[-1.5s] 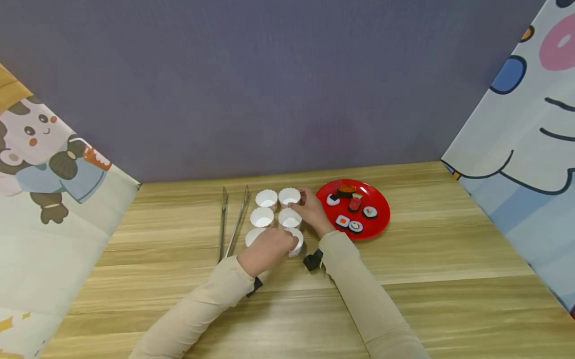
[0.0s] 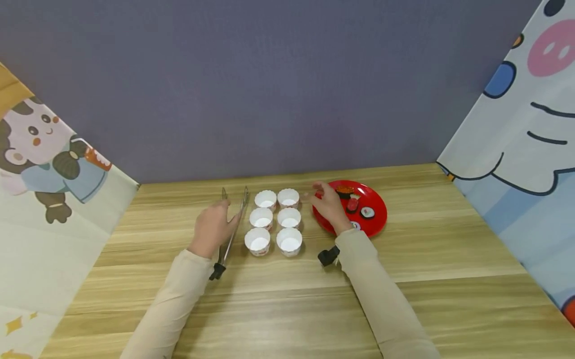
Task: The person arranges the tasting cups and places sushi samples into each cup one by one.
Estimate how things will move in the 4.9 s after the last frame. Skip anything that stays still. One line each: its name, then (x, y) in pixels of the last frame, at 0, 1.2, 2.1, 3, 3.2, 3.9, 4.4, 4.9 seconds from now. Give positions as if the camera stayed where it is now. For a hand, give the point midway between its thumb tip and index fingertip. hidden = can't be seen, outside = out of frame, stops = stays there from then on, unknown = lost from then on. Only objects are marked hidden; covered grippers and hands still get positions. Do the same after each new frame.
metal tongs: (230, 225) (233, 225) (231, 216) (224, 206) (227, 203) (266, 198) (290, 202) (307, 204)
left hand: (235, 212) (235, 243) (225, 238) (214, 222) (219, 218) (257, 209) (283, 211) (299, 214)
right hand: (312, 188) (390, 186) (387, 204) stops

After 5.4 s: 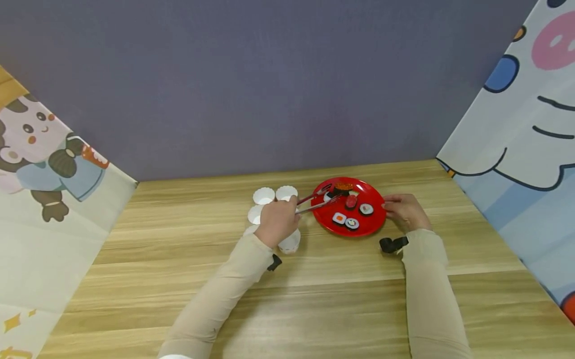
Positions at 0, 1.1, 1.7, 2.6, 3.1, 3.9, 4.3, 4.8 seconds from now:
metal tongs: (305, 204) (303, 204) (298, 203) (268, 201) (251, 201) (233, 204) stops
white rice ball with black seaweed: (330, 196) (330, 195) (326, 192) (300, 186) (280, 185) (263, 189) (263, 193) (263, 195)
left hand: (299, 211) (298, 212) (289, 213) (259, 211) (239, 212) (220, 218) stops

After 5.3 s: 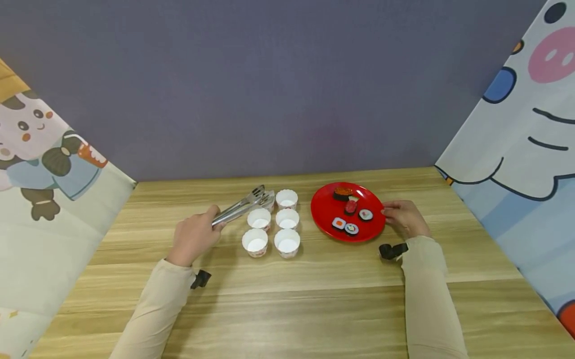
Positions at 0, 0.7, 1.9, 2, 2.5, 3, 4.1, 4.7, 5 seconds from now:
metal tongs: (234, 209) (235, 208) (244, 210) (247, 210) (267, 214) (288, 221) (304, 228) stops
left hand: (223, 223) (223, 222) (231, 224) (234, 224) (252, 227) (276, 229) (293, 239) stops

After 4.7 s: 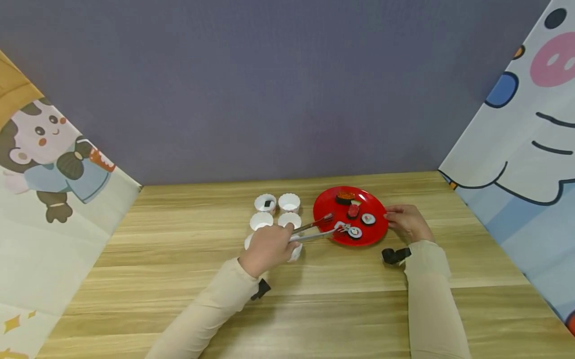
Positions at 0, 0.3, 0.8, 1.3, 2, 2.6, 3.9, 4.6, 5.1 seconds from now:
metal tongs: (306, 232) (309, 231) (309, 231) (309, 228) (305, 226) (284, 215) (261, 208) stops
square sushi roll with orange center: (341, 227) (341, 227) (339, 224) (342, 218) (338, 216) (316, 201) (289, 195) stops
left hand: (295, 244) (298, 243) (299, 243) (299, 241) (295, 238) (279, 223) (255, 217) stops

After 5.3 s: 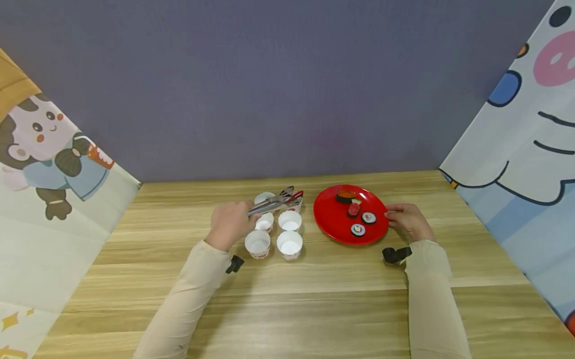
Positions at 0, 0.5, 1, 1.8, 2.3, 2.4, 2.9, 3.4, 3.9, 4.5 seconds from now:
metal tongs: (265, 205) (265, 205) (266, 205) (272, 206) (293, 214) (298, 218) (318, 220) (328, 220) stops
left hand: (257, 217) (258, 215) (259, 215) (263, 220) (286, 225) (290, 229) (309, 232) (320, 233) (324, 231) (323, 229)

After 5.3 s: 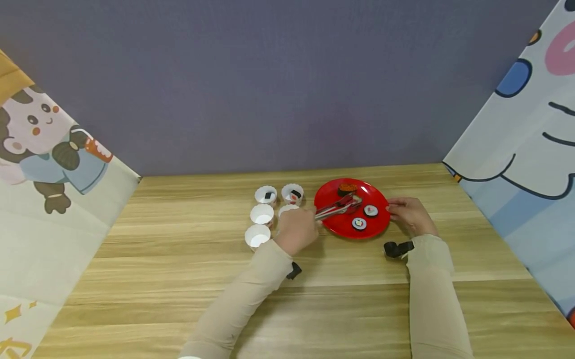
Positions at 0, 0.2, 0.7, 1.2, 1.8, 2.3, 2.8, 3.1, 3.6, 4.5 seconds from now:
metal tongs: (326, 212) (323, 211) (310, 206) (294, 203) (272, 205) (256, 208) (239, 211) (232, 214) (227, 219) (229, 223)
red-topped sushi piece: (350, 201) (349, 201) (341, 196) (327, 192) (307, 194) (291, 196) (274, 198) (269, 200) (263, 206) (263, 212)
left hand: (318, 223) (315, 221) (306, 212) (288, 213) (263, 218) (246, 220) (227, 225) (222, 228) (215, 232) (216, 239)

